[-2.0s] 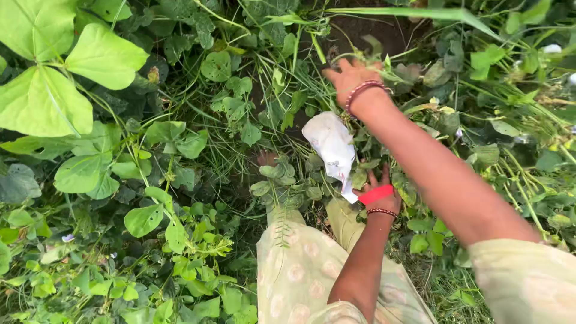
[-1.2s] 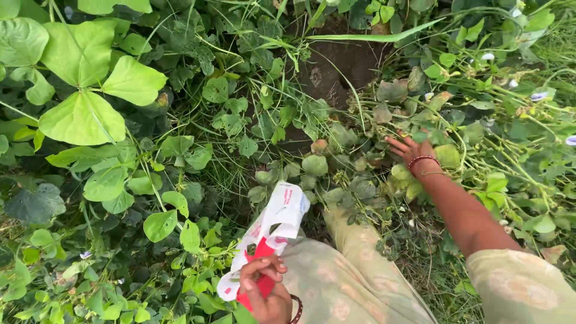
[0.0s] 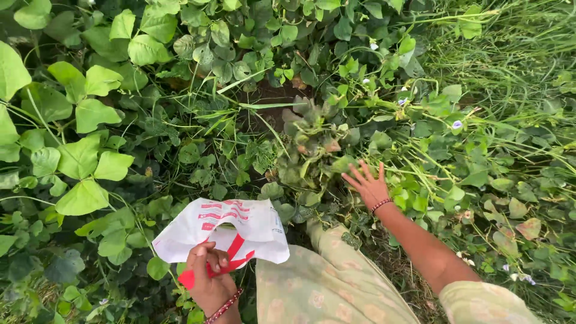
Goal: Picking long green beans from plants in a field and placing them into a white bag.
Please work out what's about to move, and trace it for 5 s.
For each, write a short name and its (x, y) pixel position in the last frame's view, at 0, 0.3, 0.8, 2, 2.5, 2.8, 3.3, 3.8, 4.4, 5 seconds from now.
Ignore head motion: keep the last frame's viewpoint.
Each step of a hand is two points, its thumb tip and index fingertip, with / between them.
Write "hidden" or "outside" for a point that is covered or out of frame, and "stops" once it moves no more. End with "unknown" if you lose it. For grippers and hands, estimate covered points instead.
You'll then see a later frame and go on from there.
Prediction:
white bag with red handles: (223, 231) (213, 210) (180, 157) (112, 15) (129, 40) (133, 45) (135, 41) (156, 58) (216, 100) (199, 98)
long green bean: hidden hidden hidden hidden hidden hidden hidden (263, 107) (298, 157) (238, 158)
left hand: (196, 252)/(208, 247) (213, 234)/(227, 238) (186, 206)/(182, 182) (189, 16)/outside (173, 25)/(161, 8) (179, 46)/(163, 38) (186, 58)/(185, 53) (175, 99)/(175, 87) (176, 165)/(192, 118) (196, 191)/(186, 113)
right hand: (365, 185)/(341, 174) (374, 184)/(355, 169) (350, 194)/(342, 178) (191, 61)/(195, 39) (296, 9)/(294, 10) (292, 3)/outside (259, 32)/(256, 32) (299, 106)/(295, 105) (392, 160)/(379, 150) (281, 157)/(270, 152)

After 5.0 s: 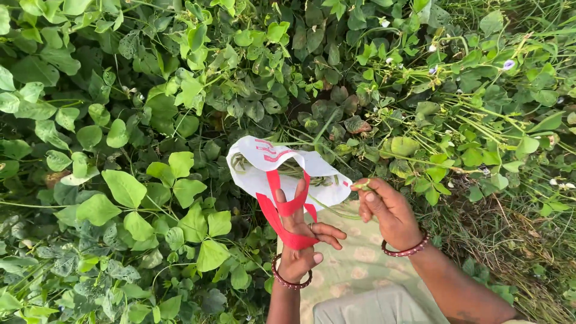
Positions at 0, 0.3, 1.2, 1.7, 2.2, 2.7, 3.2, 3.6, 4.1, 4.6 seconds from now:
white bag with red handles: (286, 176) (279, 180) (264, 170) (274, 167) (297, 127) (352, 101) (379, 116) (367, 119) (343, 114) (308, 128)
long green bean: (331, 207) (316, 195) hidden hidden hidden hidden hidden hidden hidden hidden
left hand: (321, 254)/(279, 189) (307, 256)/(268, 196) (295, 248)/(279, 196) (281, 230)/(262, 191) (302, 185)/(270, 149) (373, 151)/(330, 114) (392, 177)/(352, 137) (382, 185)/(343, 142) (354, 186)/(318, 146) (320, 184)/(300, 163)
right hand: (368, 195)/(353, 191) (328, 212)/(319, 202) (314, 189)/(316, 188) (335, 50)/(346, 16) (390, 142)/(396, 118) (396, 155)/(395, 137) (402, 144)/(409, 128) (389, 165)/(386, 140) (405, 111)/(408, 104) unknown

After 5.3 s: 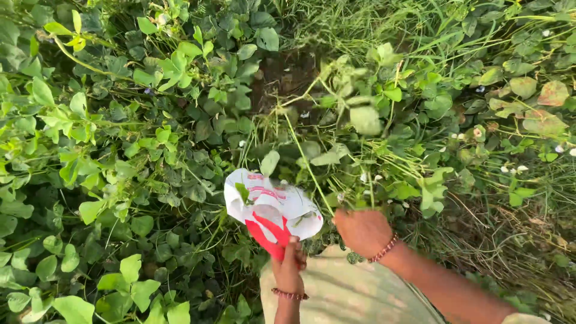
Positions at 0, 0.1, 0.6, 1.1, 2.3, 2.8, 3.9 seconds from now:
white bag with red handles: (272, 205) (280, 218) (299, 232) (297, 224) outside outside outside
long green bean: (308, 166) (318, 199) (328, 218) (333, 210) outside outside hidden
left hand: (294, 242)/(295, 240) (315, 237)/(319, 243) (336, 234)/(341, 240) (339, 218)/(343, 222) outside outside outside
right hand: (338, 220)/(347, 221) (351, 260)/(360, 260) (377, 271)/(369, 278) (381, 247)/(373, 249) outside outside outside

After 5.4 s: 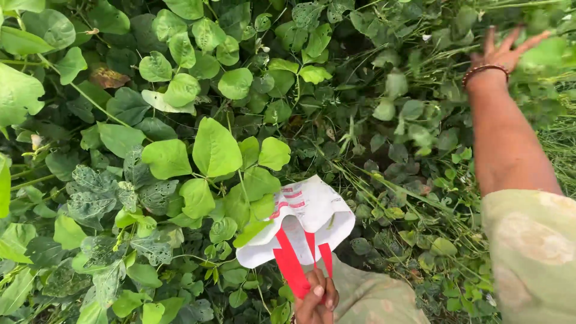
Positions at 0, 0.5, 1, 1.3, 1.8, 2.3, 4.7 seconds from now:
white bag with red handles: (299, 221) (310, 221) (323, 218) (312, 217) (272, 228) (314, 190) (359, 78)
left hand: (318, 289)/(314, 296) (316, 282)/(310, 291) (314, 288)/(310, 294) (279, 316)/(278, 319) (248, 310)/(243, 314) (292, 238)/(281, 249) (346, 139)/(330, 116)
right hand: (482, 89)/(474, 53) (473, 159)/(481, 161) (426, 185)/(425, 185) (459, 166)/(457, 172) (447, 164)/(444, 171) (422, 168)/(421, 169) (452, 87)/(450, 89)

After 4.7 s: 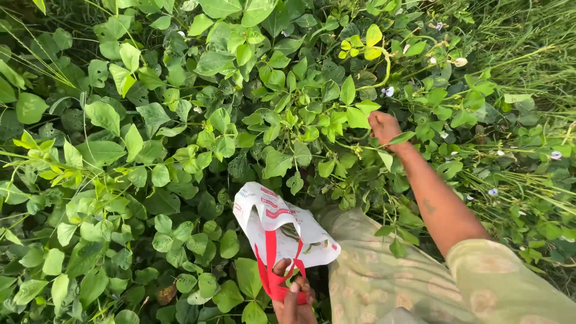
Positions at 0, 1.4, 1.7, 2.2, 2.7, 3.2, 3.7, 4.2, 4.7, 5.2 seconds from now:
white bag with red handles: (283, 227) (278, 307) (269, 295) (261, 269) (239, 245) (238, 187) (238, 153) (264, 139) (276, 125) (188, 163)
long green bean: hidden (375, 316) (326, 297) hidden hidden hidden hidden hidden hidden hidden
left hand: (295, 287)/(282, 265) outside/(264, 306) outside/(264, 301) outside/(249, 286) (257, 318)/(235, 267) (244, 266)/(224, 223) (237, 239)/(222, 191) (235, 229)/(238, 179) (266, 202)/(276, 201) (180, 222)/(165, 199)
right hand: (370, 124)/(370, 124) outside/(443, 319) (367, 314)/(364, 298) (299, 232)/(286, 227) (356, 126)/(335, 78) (383, 169)/(376, 146) (373, 180)/(365, 155) (364, 175)/(363, 151) (364, 171)/(364, 146) (329, 115)/(332, 115)

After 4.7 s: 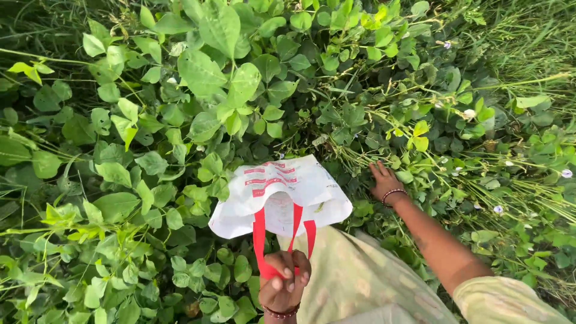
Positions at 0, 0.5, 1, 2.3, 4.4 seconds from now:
white bag with red handles: (279, 195) (200, 229) (169, 223) (230, 89) (125, 174)
left hand: (275, 282)/(285, 277) (199, 293)/(183, 263) (163, 286)/(150, 261) (319, 121)/(310, 95) (27, 283)/(37, 267)
right hand: (371, 190)/(370, 163) (333, 139)/(336, 137) (253, 77)/(229, 59) (311, 190)/(313, 168) (420, 110)/(412, 101)

